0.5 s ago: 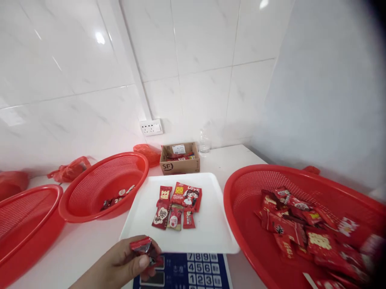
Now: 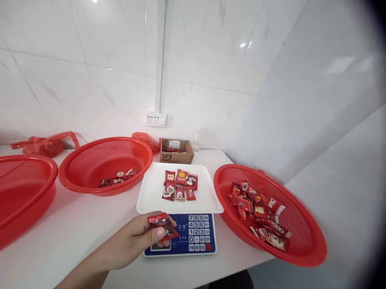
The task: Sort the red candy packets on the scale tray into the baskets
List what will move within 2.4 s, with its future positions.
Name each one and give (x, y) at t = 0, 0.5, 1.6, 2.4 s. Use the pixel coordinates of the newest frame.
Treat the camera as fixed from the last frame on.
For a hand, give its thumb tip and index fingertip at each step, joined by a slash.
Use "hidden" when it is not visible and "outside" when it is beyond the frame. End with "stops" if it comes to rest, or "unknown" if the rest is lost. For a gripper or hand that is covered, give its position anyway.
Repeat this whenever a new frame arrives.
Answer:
dark red candy packet: (163, 226) (181, 248) (238, 162) (222, 169)
left hand: (169, 226)/(175, 230) (187, 266)/(188, 257) (168, 194)/(174, 189) (78, 191)/(70, 185)

